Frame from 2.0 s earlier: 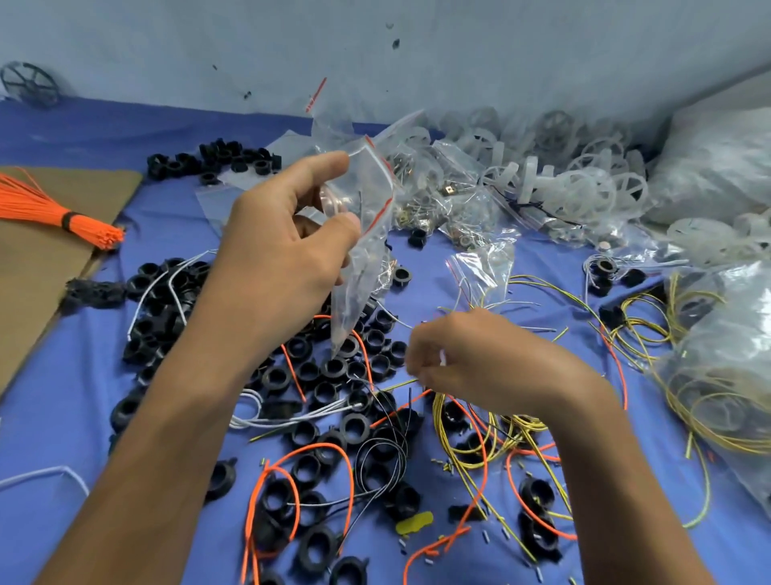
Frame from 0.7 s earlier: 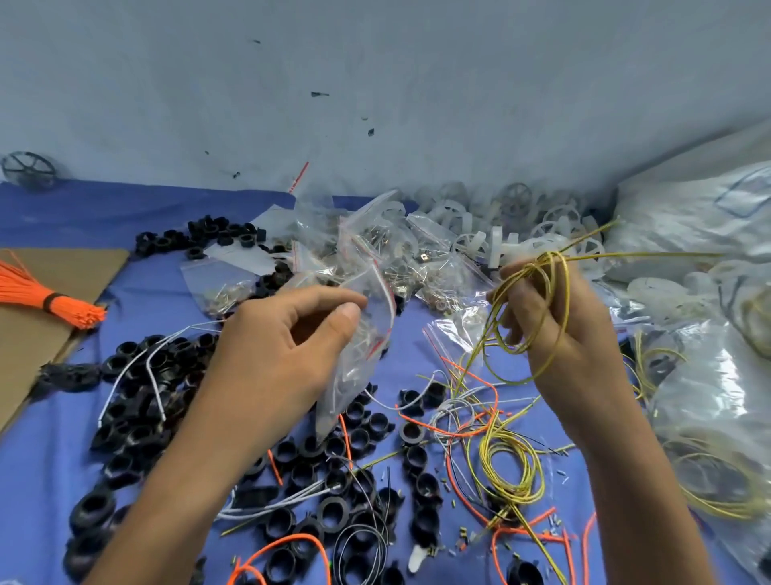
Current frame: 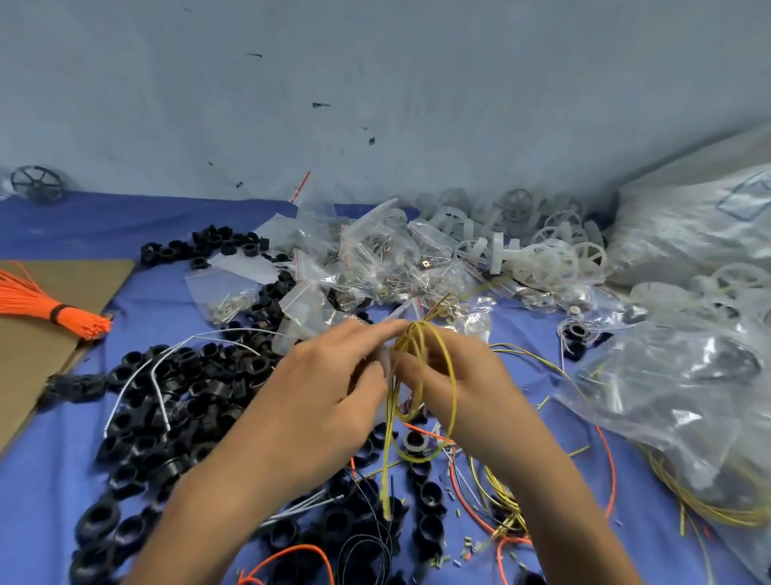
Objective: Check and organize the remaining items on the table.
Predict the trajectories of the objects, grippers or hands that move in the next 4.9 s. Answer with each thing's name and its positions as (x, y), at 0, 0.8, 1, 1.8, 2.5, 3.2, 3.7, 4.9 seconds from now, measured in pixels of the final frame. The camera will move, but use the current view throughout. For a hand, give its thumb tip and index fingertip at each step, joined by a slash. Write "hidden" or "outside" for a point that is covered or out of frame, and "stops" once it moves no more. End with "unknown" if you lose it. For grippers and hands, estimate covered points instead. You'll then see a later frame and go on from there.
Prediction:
small clear zip bag with red strip: (388, 362) (373, 419) (397, 414) (382, 398) (376, 379) (369, 381) (350, 365) (315, 350)
coiled yellow wire: (419, 380) (409, 359) (412, 396) (394, 402) (389, 388) (382, 391) (345, 380) (307, 372)
coiled yellow wire: (504, 497) (504, 497) (504, 497) (504, 497) (504, 497) (514, 417) hidden (529, 417)
coiled thin black wire: (364, 557) (364, 557) (364, 557) (364, 557) (364, 557) (364, 557) (364, 557) (391, 544)
left hand: (383, 357)/(417, 316) (387, 337)/(404, 341) (422, 364)/(408, 354) (393, 360)/(388, 341) (371, 337)/(377, 305) (363, 333)/(373, 305) (338, 310)/(351, 295) (306, 295)/(319, 274)
right hand: (392, 358)/(396, 370) (443, 294)/(404, 369) (405, 333)/(442, 386) (420, 355)/(412, 354) (539, 357)/(530, 356) (518, 421)/(510, 406) (461, 432)/(462, 423) (393, 552)/(361, 546)

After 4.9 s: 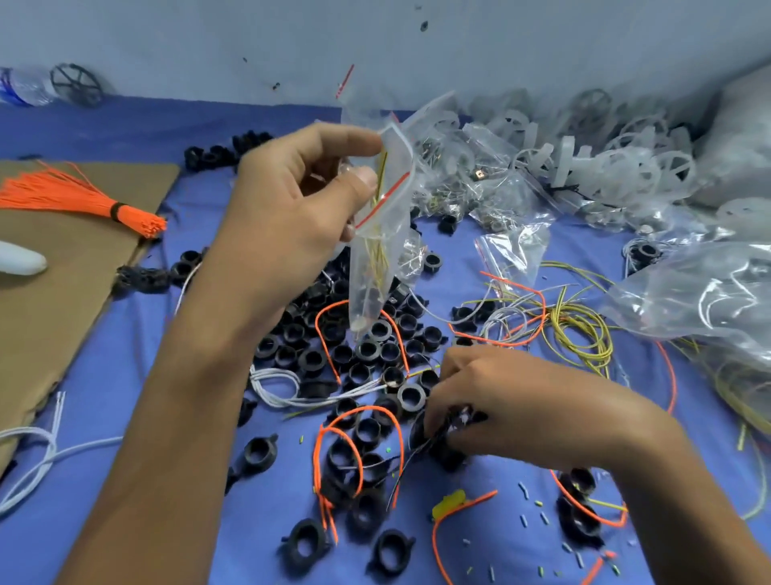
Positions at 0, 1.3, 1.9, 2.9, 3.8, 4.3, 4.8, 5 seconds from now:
small clear zip bag with red strip: (378, 235) (468, 279) (479, 310) (471, 283) (509, 301) (503, 274) (504, 280) (494, 290)
coiled yellow wire: (377, 247) hidden hidden (474, 284) (509, 321) (492, 304) (479, 309) (484, 307)
coiled thin black wire: (443, 428) (489, 257) hidden (466, 276) hidden hidden hidden hidden
left hand: (371, 173)/(385, 148) (484, 305)/(512, 216) (534, 230)/(550, 206) (452, 260)/(497, 229) (483, 308)/(479, 287) (462, 238)/(459, 215) (486, 239)/(479, 249) (497, 245)/(493, 254)
right hand: (447, 433)/(415, 427) (471, 265)/(461, 280) (467, 276)/(458, 270) (472, 284)/(460, 258) (540, 222)/(509, 278) (536, 246)/(523, 266) (492, 262)/(495, 206) (502, 255)/(500, 253)

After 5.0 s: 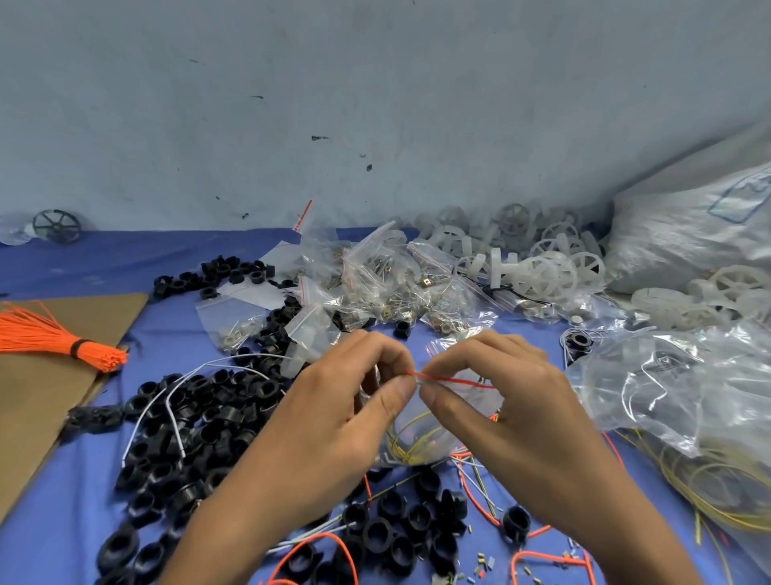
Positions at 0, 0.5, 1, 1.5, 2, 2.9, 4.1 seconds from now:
small clear zip bag with red strip: (419, 422) (423, 419) (420, 422) (400, 414) (400, 421) (399, 424) (638, 447)
coiled yellow wire: (412, 440) (415, 440) (414, 445) (394, 443) (394, 450) (388, 455) (602, 483)
left hand: (417, 380)/(415, 389) (411, 384)/(409, 385) (408, 385)/(407, 383) (386, 369)/(384, 368) (398, 374)/(395, 369) (405, 369)/(404, 369) (382, 353)/(397, 350)
right hand: (422, 390)/(422, 386) (427, 384)/(432, 385) (433, 384)/(435, 384) (445, 372)/(448, 377) (432, 375)/(433, 375) (412, 386)/(411, 374) (657, 480)/(755, 452)

